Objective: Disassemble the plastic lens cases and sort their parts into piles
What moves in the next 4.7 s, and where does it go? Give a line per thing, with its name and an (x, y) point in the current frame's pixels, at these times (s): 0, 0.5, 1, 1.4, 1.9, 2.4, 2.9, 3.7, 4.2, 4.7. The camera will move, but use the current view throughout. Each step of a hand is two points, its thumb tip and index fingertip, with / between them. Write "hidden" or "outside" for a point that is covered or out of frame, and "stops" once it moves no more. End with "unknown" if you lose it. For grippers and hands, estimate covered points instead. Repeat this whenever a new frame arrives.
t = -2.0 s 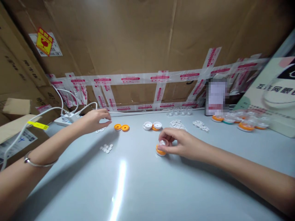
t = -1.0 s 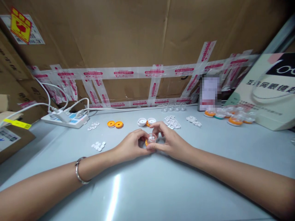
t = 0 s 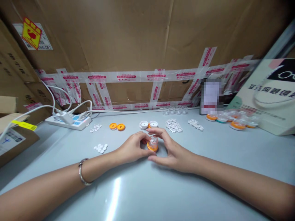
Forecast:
clear plastic dome cover: (153, 141) (160, 127) (159, 111) stops
orange lens case cap: (152, 147) (152, 147) (152, 147) (152, 147) (151, 145) (152, 147) (152, 147) (155, 154) stops
white lens holder stem: (153, 142) (153, 143) (153, 143) (153, 143) (153, 142) (154, 144) (157, 136) (154, 142) stops
left hand: (156, 154)/(152, 144) (155, 153)/(151, 145) (156, 155)/(152, 145) (155, 154)/(152, 145) (157, 152)/(154, 145) (156, 152)/(151, 148) (153, 154)/(155, 147) (155, 146)/(159, 139) (152, 144)/(155, 141) (153, 144)/(155, 144)
right hand: (152, 154)/(149, 131) (161, 132)/(160, 118) (158, 112)/(156, 107) (156, 112)/(155, 107) (153, 146)/(151, 143) (155, 143)/(152, 144) (158, 139)/(150, 135) (155, 143)/(160, 141) (155, 139)/(153, 141) (154, 144)/(149, 140)

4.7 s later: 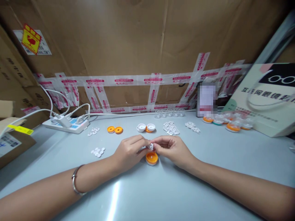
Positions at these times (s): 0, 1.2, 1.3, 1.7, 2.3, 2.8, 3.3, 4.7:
white lens holder stem: (151, 147) (149, 140) (150, 140) (149, 142) (151, 142) (151, 144) (153, 149) (154, 155)
small white lens basket: (152, 147) (172, 123) (180, 120) (181, 131) (181, 131) (181, 131) (181, 131) hidden
small white lens basket: hidden (149, 140) (150, 140) (149, 142) (152, 142) (152, 144) (154, 150) (159, 141)
left hand: (150, 147)/(152, 148) (149, 145)/(151, 139) (149, 144)/(152, 138) (148, 145)/(152, 141) (149, 144)/(151, 142) (150, 146)/(156, 141) (151, 150)/(155, 147) (148, 149)/(155, 150)
right hand: (150, 147)/(146, 144) (171, 124)/(170, 125) (179, 120)/(178, 122) (182, 128)/(181, 132) (155, 142)/(151, 143) (152, 147)/(149, 146) (152, 154)/(148, 147) (159, 138)/(157, 138)

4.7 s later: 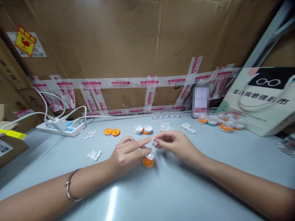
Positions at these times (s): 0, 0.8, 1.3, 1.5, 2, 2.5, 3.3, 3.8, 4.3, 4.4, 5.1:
orange lens case cap: (148, 161) (148, 161) (148, 161) (148, 161) (148, 161) (147, 158) (150, 140) (150, 136) stops
white lens holder stem: (150, 157) (148, 144) (157, 134) (184, 124) (184, 126) hidden hidden hidden hidden hidden hidden
small white lens basket: (155, 142) (168, 124) hidden hidden hidden hidden hidden hidden hidden hidden hidden
white round gear housing: (148, 166) (148, 166) (148, 166) (148, 166) (148, 166) (147, 163) (147, 159) stops
left hand: (145, 151)/(151, 152) (144, 146)/(150, 141) (148, 152)/(148, 144) (145, 149)/(147, 143) (143, 148)/(147, 146) (151, 171)/(146, 155) (148, 167)/(146, 155) (149, 166)/(148, 152) (150, 162)/(146, 159) (149, 160)/(145, 160) (141, 160)/(141, 161)
right hand: (156, 139)/(153, 139) (168, 125)/(167, 125) (162, 132)/(160, 133) (182, 123)/(182, 123) (183, 124)/(188, 125) (148, 170)/(149, 154) (150, 143)/(149, 138) (151, 159)/(151, 149) (150, 168)/(147, 156) (149, 168)/(149, 156) (147, 166)/(149, 158)

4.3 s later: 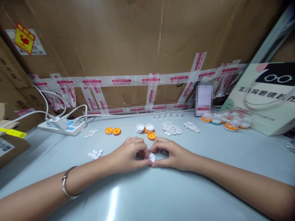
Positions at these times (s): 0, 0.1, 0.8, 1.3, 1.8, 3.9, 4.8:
left hand: (151, 162)/(147, 159) (151, 160)/(147, 160) (143, 160)/(143, 160) (101, 146)/(103, 150) (147, 156)/(147, 157) unknown
right hand: (151, 168)/(149, 156) (151, 169)/(150, 156) (149, 167)/(151, 158) (149, 168)/(151, 159) (148, 170)/(153, 158) (147, 171)/(150, 159) (148, 169)/(154, 159)

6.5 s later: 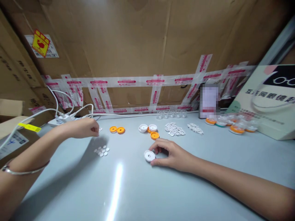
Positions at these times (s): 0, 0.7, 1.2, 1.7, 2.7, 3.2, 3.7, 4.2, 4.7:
white round gear housing: (150, 156) (146, 147) (128, 130) stops
small white plastic disc: hidden (150, 158) (150, 158) (129, 146) (99, 128) (100, 130) hidden hidden hidden
orange lens case cap with base: (211, 122) (211, 122) (211, 122) (211, 122) (211, 122) (211, 121) (151, 147) (151, 155) (152, 154)
clear plastic dome cover: (212, 117) (212, 117) (212, 117) (212, 117) (212, 117) (212, 116) (156, 144) (157, 152) (157, 148)
white lens holder with baskets: hidden hidden hidden hidden hidden hidden (156, 143) (157, 152) (157, 148)
left hand: (100, 134)/(97, 137) (139, 148)/(141, 150) (127, 131)/(127, 133) (146, 165)/(155, 159) (101, 130)/(104, 132) (107, 120)/(106, 121) (151, 166)/(149, 141) (155, 164)/(158, 161) (160, 162)/(157, 157)
right hand: (151, 165)/(151, 155) (153, 161)/(148, 145) (154, 152)/(148, 143) (156, 145)/(151, 141) (175, 121)/(172, 118) (212, 116)/(213, 117) (152, 145)/(155, 141) (149, 157)/(157, 152) (152, 157)/(161, 148)

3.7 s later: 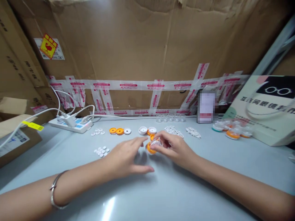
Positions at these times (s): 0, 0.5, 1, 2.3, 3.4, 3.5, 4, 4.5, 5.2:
orange lens case cap with base: (151, 148) (150, 156) (152, 154) (154, 150) (152, 151) (152, 152) (152, 152) (153, 156) (153, 156)
clear plastic dome cover: (156, 144) (157, 152) (157, 149) (166, 124) hidden hidden hidden hidden hidden
white lens holder with baskets: (155, 144) (156, 153) (156, 150) (154, 149) (153, 148) (153, 148) (155, 146) (155, 138) (152, 143)
left hand: (151, 166)/(149, 142) (155, 165)/(157, 162) (159, 163)/(157, 158) (155, 157)/(155, 149) (155, 158)/(154, 150) (154, 158)/(154, 151) (153, 158)/(155, 152) (158, 162)/(152, 145) (151, 145)/(153, 141)
right hand: (152, 146)/(154, 143) (149, 158)/(156, 153) (152, 158)/(160, 150) (162, 128)/(162, 122) (153, 153)/(154, 147) (152, 153)/(151, 151) (158, 145)/(151, 145) (154, 139)/(156, 137) (153, 142)/(150, 143)

